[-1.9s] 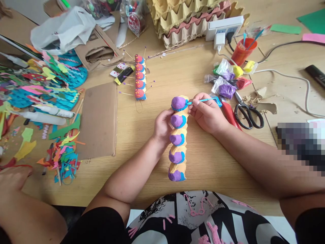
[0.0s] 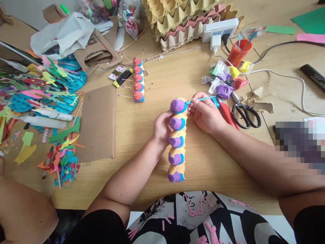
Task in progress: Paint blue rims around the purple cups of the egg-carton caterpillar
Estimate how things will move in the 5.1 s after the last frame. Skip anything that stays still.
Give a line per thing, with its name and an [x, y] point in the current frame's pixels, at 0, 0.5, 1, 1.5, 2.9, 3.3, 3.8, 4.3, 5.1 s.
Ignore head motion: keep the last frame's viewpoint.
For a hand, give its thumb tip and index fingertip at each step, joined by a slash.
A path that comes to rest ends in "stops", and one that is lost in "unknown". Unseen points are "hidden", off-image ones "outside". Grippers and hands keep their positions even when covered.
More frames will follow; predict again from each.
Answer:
egg-carton strip with purple and blue cups: [177, 141] [177, 141] [177, 141] [177, 141] [177, 141] [177, 142] [179, 137] [181, 136] [186, 138]
left hand: [173, 111]/[177, 111] [172, 111]/[178, 110] [173, 111]/[178, 109] [173, 111]/[180, 109] [174, 109]/[183, 108] [175, 111]/[178, 113] [172, 108]/[176, 108] [174, 108]/[175, 106] [176, 108]/[180, 105]
right hand: [191, 99]/[194, 101] [191, 99]/[194, 102] [191, 98]/[195, 102] [192, 98]/[195, 102] [191, 99]/[194, 102] [191, 100]/[194, 102] [187, 104]/[191, 105] [187, 103]/[192, 104] [186, 107]/[190, 108]

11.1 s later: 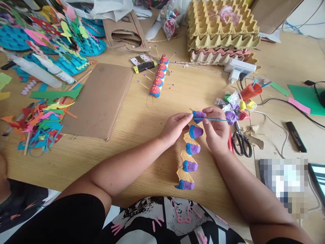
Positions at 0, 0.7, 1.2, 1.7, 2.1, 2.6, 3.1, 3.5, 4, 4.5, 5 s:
left hand: [194, 113]/[195, 119] [196, 114]/[195, 120] [196, 114]/[195, 120] [196, 115]/[196, 121] [197, 116]/[196, 121] [197, 117]/[197, 122] [197, 117]/[196, 123] [198, 118]/[196, 124] stops

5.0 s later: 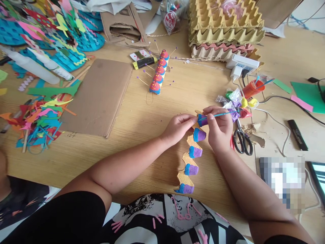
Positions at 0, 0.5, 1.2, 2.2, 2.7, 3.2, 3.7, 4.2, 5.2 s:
left hand: [200, 117]/[199, 123] [200, 118]/[199, 124] [200, 118]/[199, 125] [201, 118]/[198, 125] [199, 123]/[200, 125] [200, 124]/[199, 125] [199, 123]/[197, 124] [199, 123]/[198, 125] [197, 121]/[197, 124]

